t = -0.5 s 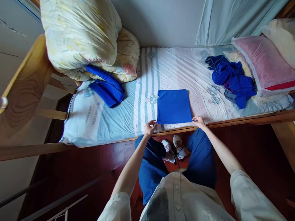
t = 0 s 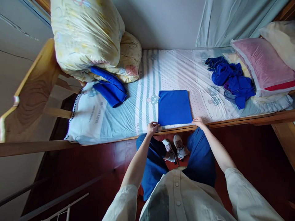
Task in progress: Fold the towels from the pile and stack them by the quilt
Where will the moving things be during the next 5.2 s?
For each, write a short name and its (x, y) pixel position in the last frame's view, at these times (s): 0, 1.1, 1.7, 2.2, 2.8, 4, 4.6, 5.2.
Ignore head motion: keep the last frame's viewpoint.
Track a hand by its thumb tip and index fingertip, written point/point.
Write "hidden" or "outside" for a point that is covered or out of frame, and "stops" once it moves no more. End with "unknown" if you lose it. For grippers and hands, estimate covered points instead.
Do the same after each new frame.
left hand: (160, 124)/(158, 124) (159, 101)/(155, 99) (157, 95)/(157, 95) (157, 95)/(157, 95) (164, 95)/(163, 92) (171, 115)/(169, 109) (158, 129)/(158, 122) (162, 127)/(158, 125)
right hand: (191, 123)/(194, 121) (184, 99)/(188, 98) unknown

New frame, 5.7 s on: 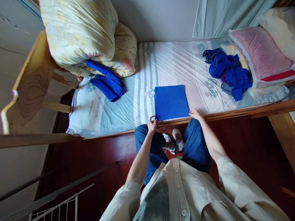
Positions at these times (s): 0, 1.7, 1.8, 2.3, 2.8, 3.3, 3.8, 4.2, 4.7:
left hand: (156, 119)/(154, 116) (157, 116)/(156, 117) (157, 116)/(156, 117) (156, 116)/(156, 116) (156, 115)/(156, 116) (155, 117)/(155, 117) (158, 122)/(160, 116) (158, 122)/(161, 115) (158, 122)/(160, 114)

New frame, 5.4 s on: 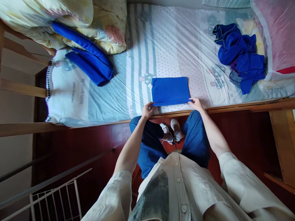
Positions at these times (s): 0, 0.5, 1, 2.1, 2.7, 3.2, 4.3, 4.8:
blue towel: (171, 91) (171, 96) (171, 97) (170, 98) (170, 97) (170, 97) (170, 95) (170, 94)

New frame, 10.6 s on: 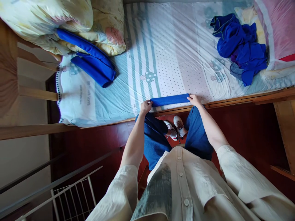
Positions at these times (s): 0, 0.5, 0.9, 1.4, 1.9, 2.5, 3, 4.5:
blue towel: (170, 100) (170, 100) (170, 100) (170, 101) (169, 100) (172, 100) (172, 101) (88, 64)
left hand: (152, 102)/(151, 101) (151, 102)/(151, 100) (151, 102)/(151, 100) (152, 102)/(150, 100) (145, 100)/(146, 99) (143, 100)/(145, 99) (146, 105)/(147, 103) (107, 77)/(100, 75)
right hand: (187, 97)/(189, 100) (187, 97)/(189, 101) (188, 97)/(188, 101) (191, 98)/(191, 97) (176, 91)/(174, 87) (161, 106)/(158, 97) (162, 106)/(159, 101) (66, 68)/(70, 57)

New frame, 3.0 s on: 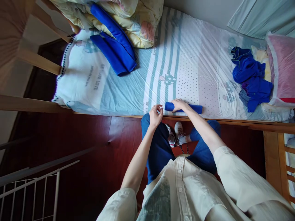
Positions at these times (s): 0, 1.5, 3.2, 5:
blue towel: (184, 109) (113, 49) (120, 57) (120, 57)
left hand: (161, 108)/(162, 106) (129, 69)/(121, 64) (157, 117)/(155, 112) (165, 138)/(155, 126)
right hand: (173, 112)/(171, 105) (94, 48)/(103, 39) (202, 102)/(206, 99) (287, 108)/(285, 105)

